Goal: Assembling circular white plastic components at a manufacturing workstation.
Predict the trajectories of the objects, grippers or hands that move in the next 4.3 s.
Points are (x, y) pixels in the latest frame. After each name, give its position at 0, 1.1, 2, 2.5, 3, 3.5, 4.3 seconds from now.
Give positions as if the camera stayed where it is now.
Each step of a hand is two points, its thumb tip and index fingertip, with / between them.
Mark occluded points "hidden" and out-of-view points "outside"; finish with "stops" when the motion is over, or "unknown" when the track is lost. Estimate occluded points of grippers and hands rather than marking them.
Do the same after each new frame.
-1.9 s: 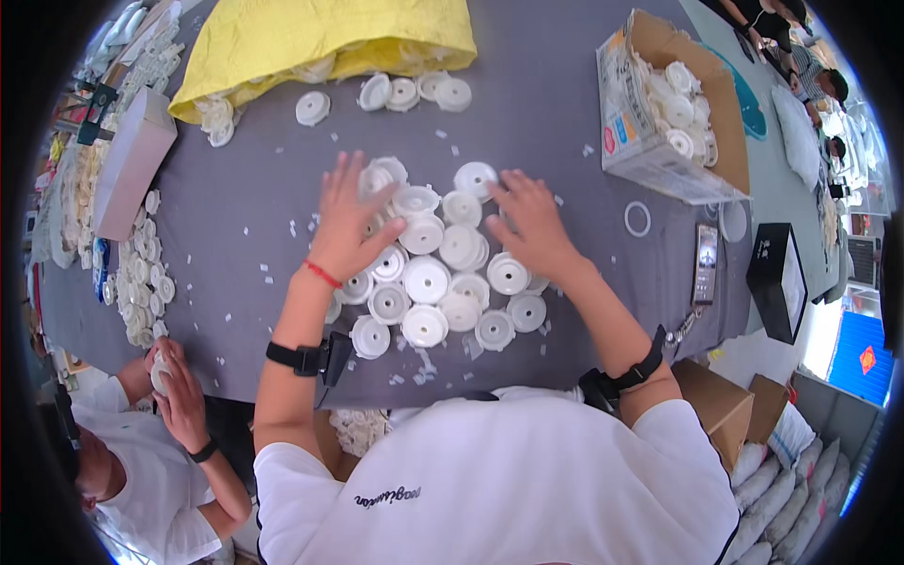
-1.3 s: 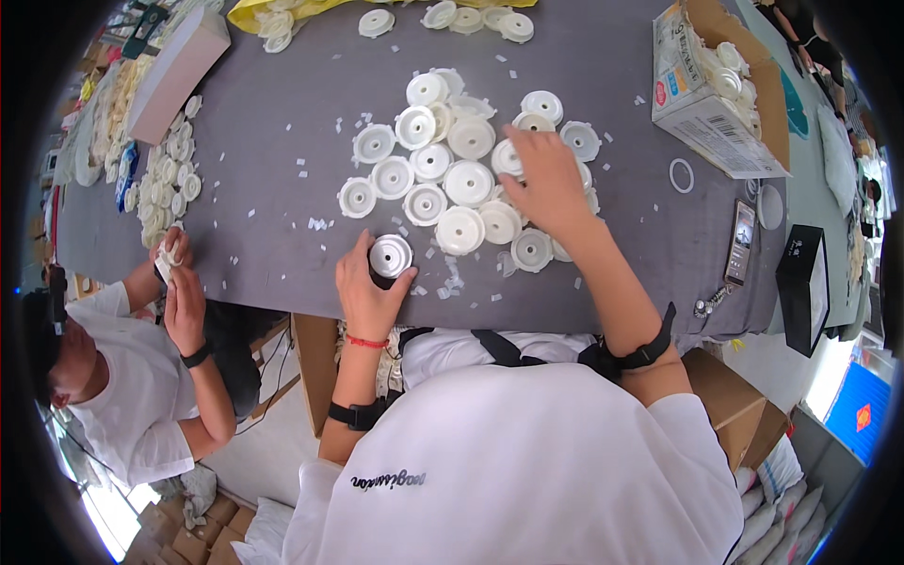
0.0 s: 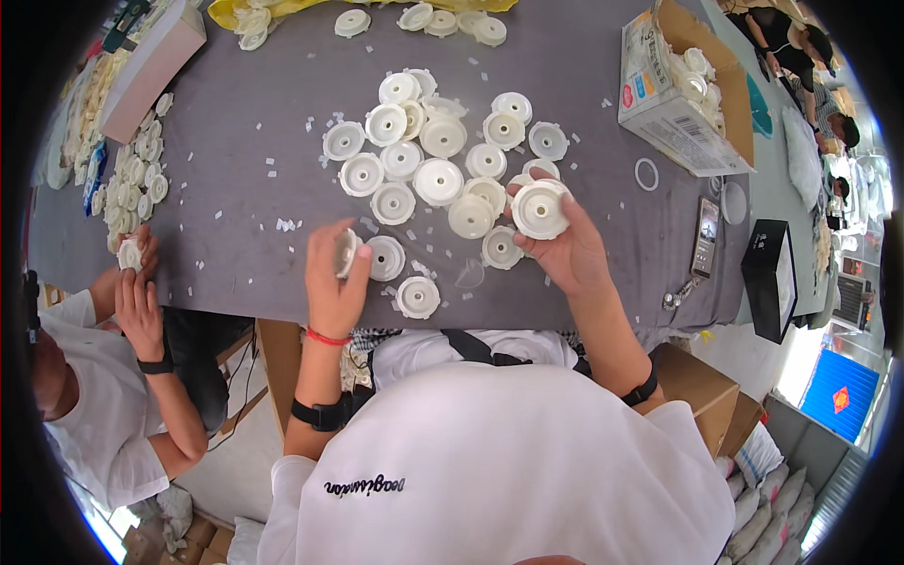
white plastic disc: (383, 258) (383, 258) (383, 258) (383, 258) (383, 258) (383, 258) (437, 285)
stack of white plastic discs: (541, 209) (471, 250) (461, 275) (424, 278) (289, 390) hidden hidden
left hand: (367, 249)/(349, 221) (475, 256)/(465, 198) (463, 278)/(463, 230) (442, 290)/(434, 244) (294, 392)/(294, 386) (276, 364)/(270, 362) (439, 254)/(438, 220)
right hand: (562, 198)/(537, 173) (524, 213)/(471, 215) (467, 315)/(473, 233) (486, 265)/(454, 259) (607, 204)/(591, 197) (407, 286)/(400, 251) (476, 231)/(480, 199)

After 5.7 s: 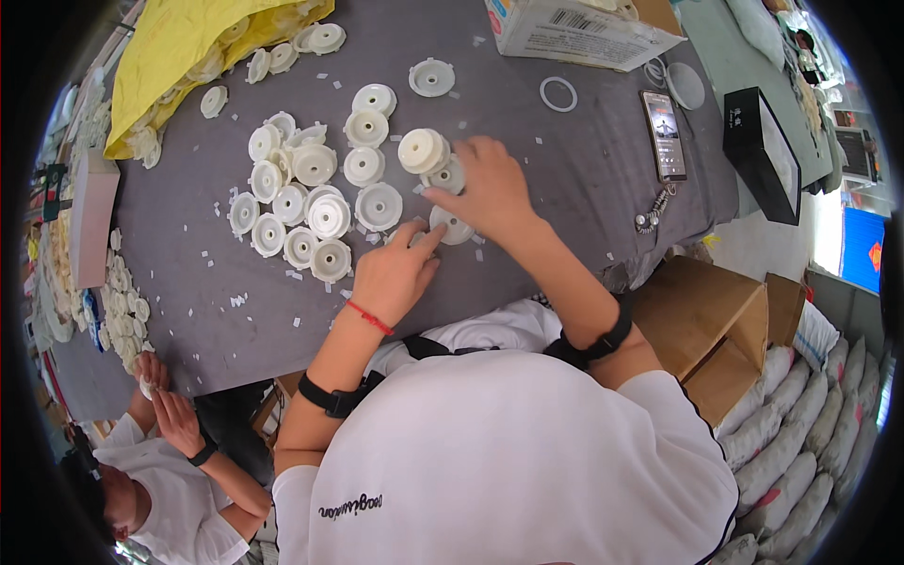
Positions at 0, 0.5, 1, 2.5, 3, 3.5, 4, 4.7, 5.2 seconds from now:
white plastic disc: hidden (390, 318) (383, 353) (383, 323) (363, 303) (332, 332) (317, 308) (334, 302) (347, 299)
cream plastic disc: (451, 222) (458, 220) (452, 271) (402, 264) (395, 282) hidden hidden hidden (370, 246)
ivory tabbed plastic disc: hidden hidden hidden hidden (386, 138) (380, 140) (362, 257) (397, 221) (415, 203)
left hand: (433, 269)/(439, 232) (411, 260)/(435, 257) (411, 301)/(419, 263) (404, 277)/(398, 266) (348, 245)/(404, 241) (322, 295)/(338, 288) (308, 269)/(353, 230) (307, 264)/(342, 236) (320, 276)/(352, 236)
right hand: (448, 177)/(460, 147) (451, 244)/(451, 209) (434, 291)/(424, 264) (412, 273)/(397, 247) (386, 255)/(381, 222) (383, 147)/(383, 103) (370, 267)/(353, 224) (378, 214)/(379, 180) (356, 257)/(360, 264)

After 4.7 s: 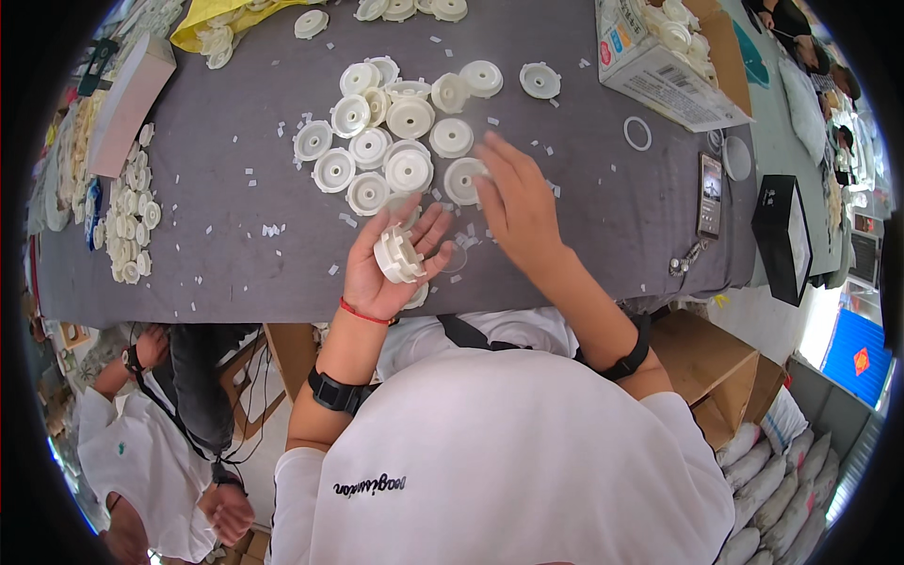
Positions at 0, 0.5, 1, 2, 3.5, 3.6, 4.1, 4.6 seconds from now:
white plastic disc: (398, 256) (425, 254) (384, 266) (426, 256) (337, 287) (309, 322) hidden hidden
white tabbed plastic disc: (414, 294) (414, 294) (414, 294) (414, 294) (414, 294) (414, 294) (414, 294) (408, 256)
cream plastic disc: hidden (424, 216) (563, 199) (582, 260) hidden hidden hidden hidden
left hand: (375, 211)/(417, 195) (396, 224)/(434, 197) (380, 257)/(402, 215) (422, 246)/(444, 206) (321, 279)/(337, 249) (292, 316)/(311, 288) (381, 308)/(369, 285) (395, 281)/(390, 259)
right hand: (470, 184)/(483, 153) (440, 217)/(434, 226) (595, 199)/(574, 199) (605, 255)/(580, 241) (730, 422)/(726, 431) (731, 413)/(730, 423) (499, 215)/(499, 162) (539, 187)/(555, 137)

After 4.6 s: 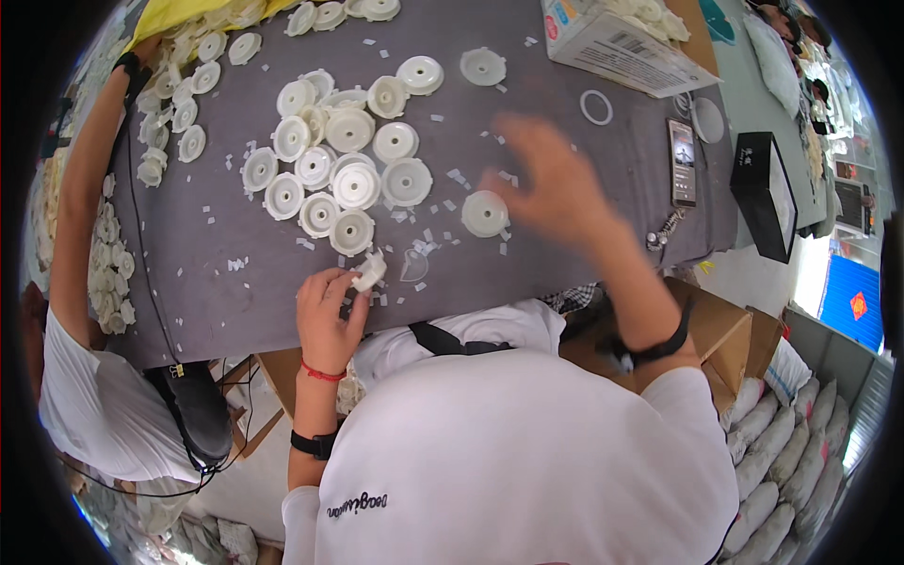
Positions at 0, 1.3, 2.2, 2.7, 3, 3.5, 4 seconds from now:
white tabbed plastic disc: (370, 271) (422, 277) (408, 286) (425, 298) (399, 309) (360, 261) (306, 429)
cream plastic disc: (352, 232) (421, 255) (420, 243) (436, 249) (416, 249) (739, 301) hidden
translucent plastic disc: (484, 213) (434, 276) (644, 245) hidden hidden hidden hidden
left hand: (363, 296)/(354, 276) (428, 298)/(431, 258) (423, 294)/(425, 225) (429, 305)/(452, 256) (402, 307)/(431, 258) (355, 246)/(399, 235) (296, 405)/(300, 397)
right hand: (494, 182)/(504, 127) (436, 281)/(417, 225) (659, 254)/(648, 245) (652, 231)/(659, 216) (439, 236)/(419, 237) (755, 303)/(750, 294) (747, 268)/(760, 270)

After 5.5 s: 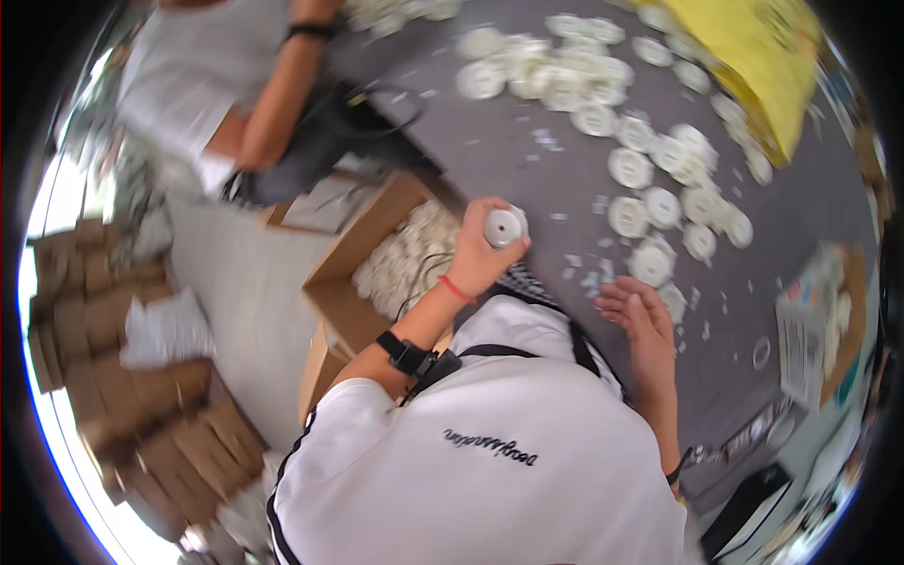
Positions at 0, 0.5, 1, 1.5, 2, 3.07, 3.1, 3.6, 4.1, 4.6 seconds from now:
white plastic disc: (651, 264) (651, 264) (655, 263) (703, 315) (683, 308) (676, 320) (678, 320) (684, 332) (695, 329) (672, 319)
bright white plastic disc: (661, 209) (661, 209) (661, 209) (655, 262) (670, 289) hidden hidden (682, 321) (656, 301) (652, 306)
left hand: (523, 241)/(506, 208) (332, 405)/(323, 407) (564, 223)/(573, 199) (639, 276)/(673, 244) (650, 321)/(690, 272) (666, 296)/(670, 280) (667, 297)/(673, 280) (664, 310)/(679, 298) (651, 328)/(671, 284) (647, 338)/(674, 290)
right hand: (634, 295)/(618, 279) (589, 256)/(579, 249) (636, 273)/(671, 250) (717, 322)/(707, 298) (691, 307)/(691, 285) (669, 316)/(684, 291) (668, 317)/(686, 293) (660, 327)/(695, 325) (709, 320)/(693, 307) (680, 308)/(663, 306)

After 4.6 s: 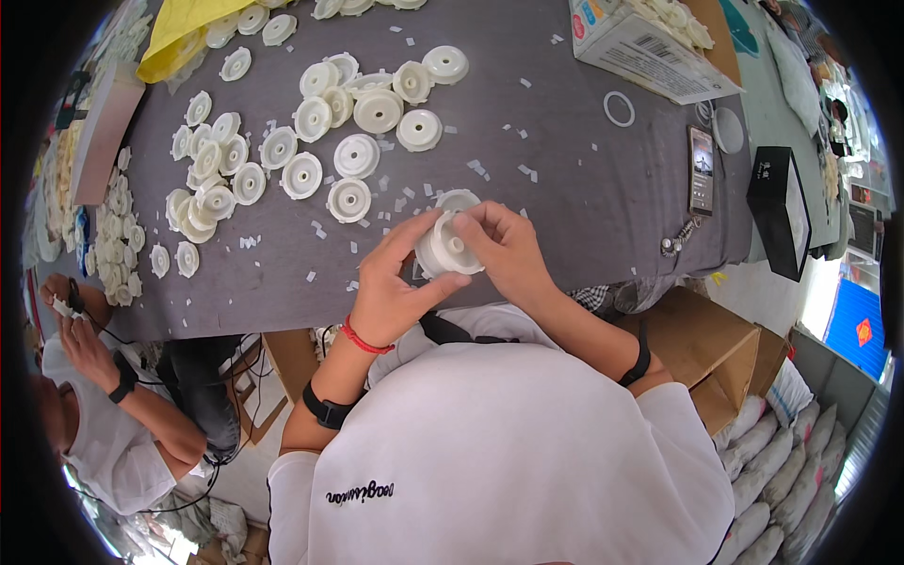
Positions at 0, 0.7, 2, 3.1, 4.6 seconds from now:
white plastic disc: (458, 242) (517, 209) (477, 232) (443, 274) (441, 208)
cream plastic disc: (349, 199) (349, 200) (406, 234) (410, 214) (391, 234)
translucent tabbed plastic disc: (458, 206) (458, 206) (513, 231) (420, 265) (392, 285)
left hand: (461, 280)/(437, 212) (365, 226)/(340, 196) (370, 214)/(417, 205) (379, 208)/(419, 196) (385, 265)/(390, 216)
right hand: (458, 220)/(453, 228) (500, 223)/(510, 188) (514, 208)/(463, 197) (430, 304)/(426, 234) (432, 225)/(438, 161)

